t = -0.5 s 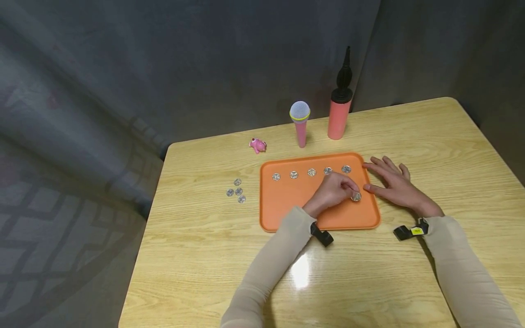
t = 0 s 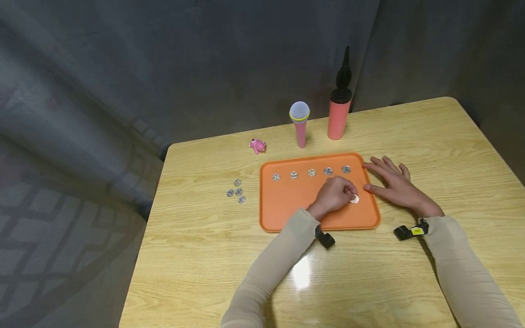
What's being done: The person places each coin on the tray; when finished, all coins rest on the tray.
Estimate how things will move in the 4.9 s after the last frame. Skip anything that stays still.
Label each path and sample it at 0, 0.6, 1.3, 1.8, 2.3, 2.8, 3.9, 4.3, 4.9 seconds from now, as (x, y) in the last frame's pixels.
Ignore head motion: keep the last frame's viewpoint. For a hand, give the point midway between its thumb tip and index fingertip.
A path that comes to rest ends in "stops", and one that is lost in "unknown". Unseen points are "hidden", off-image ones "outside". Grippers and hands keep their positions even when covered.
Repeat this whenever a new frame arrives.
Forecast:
left hand: (359, 196) (364, 198) (358, 188) (329, 181) (300, 177) (266, 175) (229, 191) stops

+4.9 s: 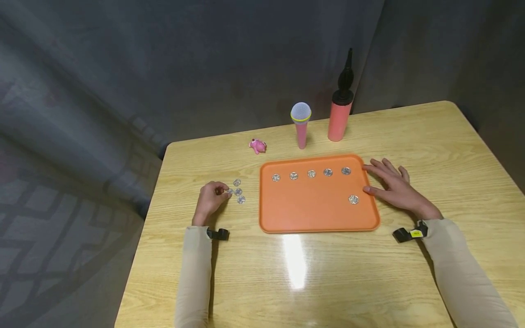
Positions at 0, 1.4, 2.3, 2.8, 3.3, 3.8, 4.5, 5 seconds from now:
silver coin: (229, 192) (227, 191) (246, 184) (263, 182) (282, 178) (300, 180) (326, 190) (336, 196)
left hand: (231, 193) (225, 189) (245, 183) (262, 180) (282, 176) (302, 177) (330, 187) (339, 193)

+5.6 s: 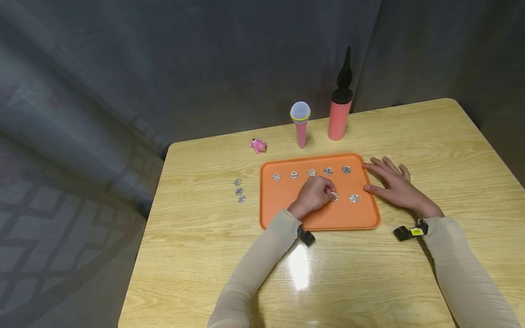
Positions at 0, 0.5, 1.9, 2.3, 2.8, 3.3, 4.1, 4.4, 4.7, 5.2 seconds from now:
left hand: (340, 196) (342, 199) (295, 176) (267, 173) (244, 172) (237, 179) stops

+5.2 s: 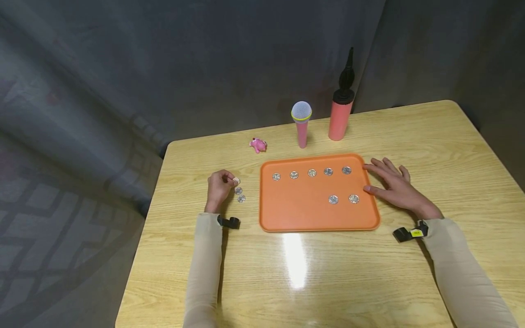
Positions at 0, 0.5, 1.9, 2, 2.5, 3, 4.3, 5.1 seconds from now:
silver coin: (236, 181) (235, 180) (249, 177) (252, 177) (267, 177) (282, 179) (316, 198) (315, 199)
left hand: (237, 181) (235, 179) (250, 175) (253, 175) (268, 176) (284, 177) (318, 196) (320, 200)

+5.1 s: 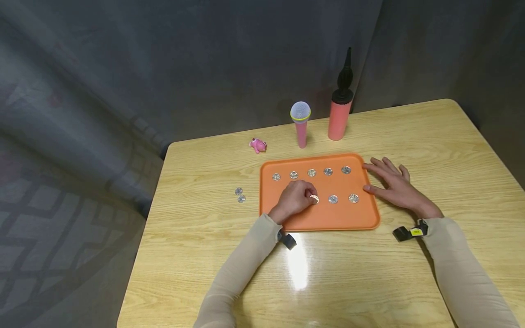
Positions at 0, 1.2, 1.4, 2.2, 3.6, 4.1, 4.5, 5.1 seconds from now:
left hand: (320, 200) (307, 185) (297, 182) (239, 175) (240, 191) (240, 191) (238, 190) (233, 187)

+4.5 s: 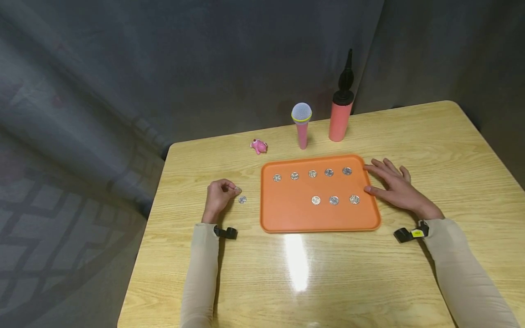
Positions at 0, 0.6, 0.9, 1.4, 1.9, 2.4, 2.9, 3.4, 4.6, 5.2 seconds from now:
silver coin: (238, 190) (235, 189) (233, 187) (236, 185) (252, 184) (267, 184) (280, 185) (294, 193) (298, 202) (297, 201)
left hand: (239, 191) (234, 188) (232, 186) (236, 184) (251, 182) (267, 182) (283, 183) (296, 190) (302, 201) (298, 197)

